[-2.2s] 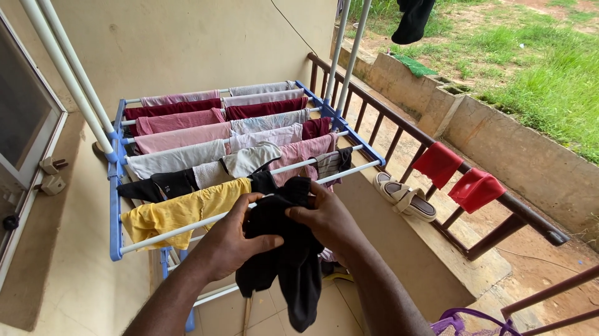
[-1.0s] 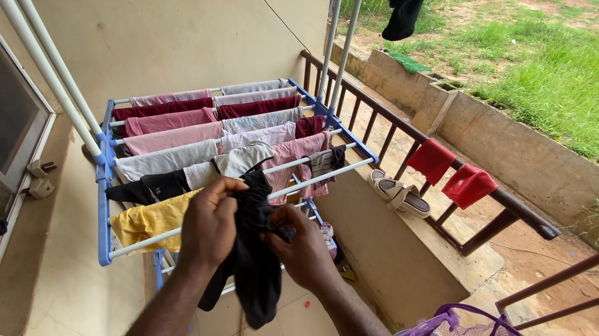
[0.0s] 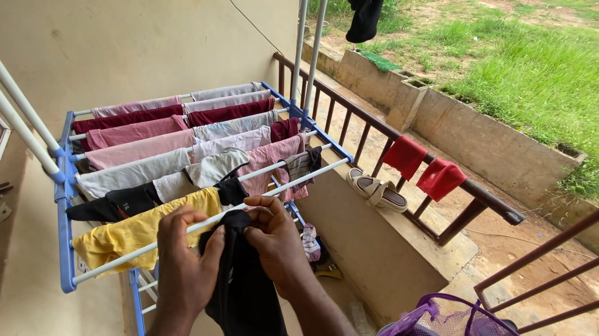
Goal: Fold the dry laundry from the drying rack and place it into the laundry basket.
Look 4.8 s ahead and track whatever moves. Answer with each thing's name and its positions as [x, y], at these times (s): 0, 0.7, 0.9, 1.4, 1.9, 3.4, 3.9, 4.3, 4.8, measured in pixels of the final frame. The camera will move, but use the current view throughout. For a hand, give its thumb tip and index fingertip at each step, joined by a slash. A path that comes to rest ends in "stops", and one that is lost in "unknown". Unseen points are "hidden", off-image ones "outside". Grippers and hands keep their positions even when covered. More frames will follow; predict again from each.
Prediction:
black shorts: [243, 275] [233, 266] [241, 268] [243, 238] [221, 264] [248, 239] [242, 271] [234, 260] [218, 258]
left hand: [219, 231]/[201, 220] [221, 230]/[227, 232] [220, 230]/[216, 229] [243, 235]/[231, 218] [219, 212]/[212, 207] [249, 244]/[228, 189] [214, 229]/[220, 218] [233, 233]/[218, 212] [212, 224]/[207, 219]
right hand: [244, 234]/[244, 203] [246, 243]/[253, 238] [268, 220]/[257, 223] [242, 238]/[236, 233] [236, 256]/[254, 236] [245, 205]/[255, 188] [251, 241]/[260, 212] [247, 224]/[265, 205] [246, 240]/[246, 220]

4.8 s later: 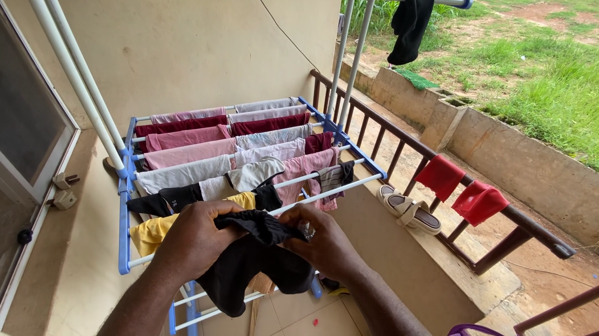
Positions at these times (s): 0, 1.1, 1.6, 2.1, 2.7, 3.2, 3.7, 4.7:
black shorts: [253, 259] [241, 261] [265, 266] [270, 265] [270, 252] [265, 252] [254, 230] [272, 233]
left hand: [249, 227]/[244, 222] [251, 222]/[241, 224] [261, 254]/[254, 234] [272, 255]/[266, 230] [246, 204]/[228, 180] [241, 204]/[253, 212] [226, 197]/[239, 194] [246, 218]/[243, 186]
right hand: [279, 245]/[280, 226] [251, 259]/[266, 207] [285, 216]/[278, 218] [279, 218]/[274, 215] [276, 219]/[268, 223] [304, 201]/[288, 210] [290, 220]/[276, 243] [283, 214]/[286, 208]

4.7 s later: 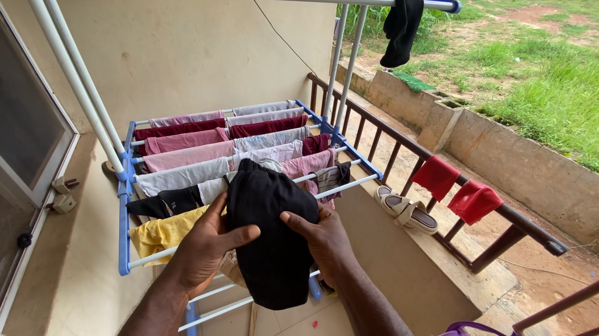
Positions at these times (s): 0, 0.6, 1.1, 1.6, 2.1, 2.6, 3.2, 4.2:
black shorts: [271, 233] [264, 240] [268, 226] [268, 220] [258, 226] [272, 209] [246, 226] [257, 248]
left hand: [246, 219]/[243, 188] [230, 208]/[222, 178] [238, 224]/[219, 179] [236, 216]/[227, 206] [237, 208]/[233, 199] [291, 249]/[283, 224] [220, 209]/[247, 213] [254, 235]/[246, 217]
right hand: [282, 215]/[285, 209] [293, 219]/[286, 210] [287, 220]/[287, 208] [293, 218]/[305, 175] [301, 197]/[327, 194] [289, 203]/[278, 208] [260, 221]/[253, 211] [258, 220]/[261, 215]

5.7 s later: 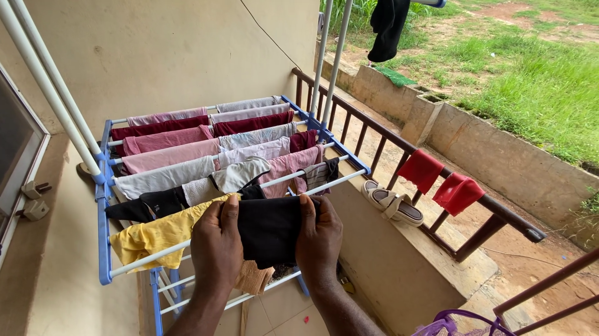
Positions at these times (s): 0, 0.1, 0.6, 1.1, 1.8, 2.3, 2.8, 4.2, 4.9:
black shorts: [270, 230] [273, 232] [304, 230] [418, 271] outside outside outside outside outside
left hand: [236, 199]/[241, 216] [240, 198]/[245, 211] [274, 194]/[271, 209] [407, 250]/[404, 232] [499, 335]/[498, 311] outside outside outside outside
right hand: [304, 196]/[296, 207] [310, 199]/[301, 210] [333, 231]/[360, 198] [465, 302]/[465, 280] outside outside outside outside outside

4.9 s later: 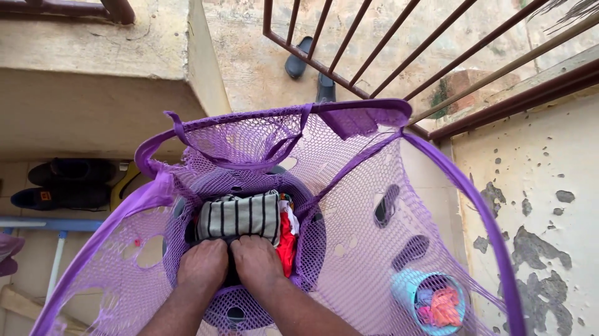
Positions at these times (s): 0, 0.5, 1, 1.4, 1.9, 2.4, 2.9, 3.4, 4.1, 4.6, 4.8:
left hand: [217, 255]/[218, 254] [226, 273]/[214, 237] [192, 316]/[147, 253] outside unknown
right hand: [242, 255]/[237, 250] [239, 271]/[253, 228] [211, 334]/[258, 255] outside/[112, 292] unknown

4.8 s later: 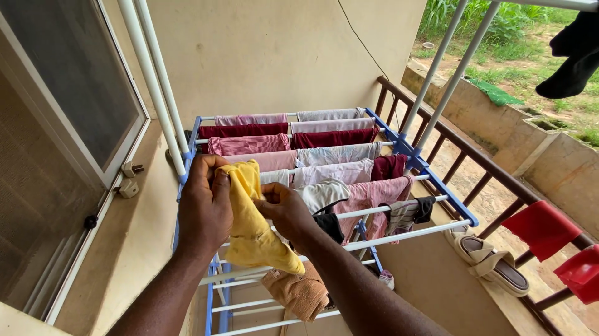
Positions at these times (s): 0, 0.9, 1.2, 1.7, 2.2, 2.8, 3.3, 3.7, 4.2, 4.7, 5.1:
yellow shorts: [251, 222] [271, 217] [272, 217] [259, 227] [268, 235] [271, 239] [274, 245] [266, 238] [256, 248] [239, 240] [257, 228]
left hand: [225, 171]/[227, 166] [262, 204]/[240, 190] [267, 206]/[257, 196] [237, 189]/[245, 188] [234, 204]/[237, 193] [274, 223]/[255, 215] [274, 223]/[274, 206] [246, 222]/[250, 211] [233, 213]/[253, 210] [211, 211]/[226, 200] [242, 253]/[246, 221]
right hand: [252, 199]/[254, 197] [275, 182]/[273, 184] [277, 183]/[267, 185] [278, 198]/[279, 201] [256, 227]/[259, 213] [295, 201]/[288, 197] [291, 214]/[286, 213] [281, 211]/[263, 217] [265, 214]/[258, 210] [247, 213]/[256, 229] [250, 198]/[251, 210]

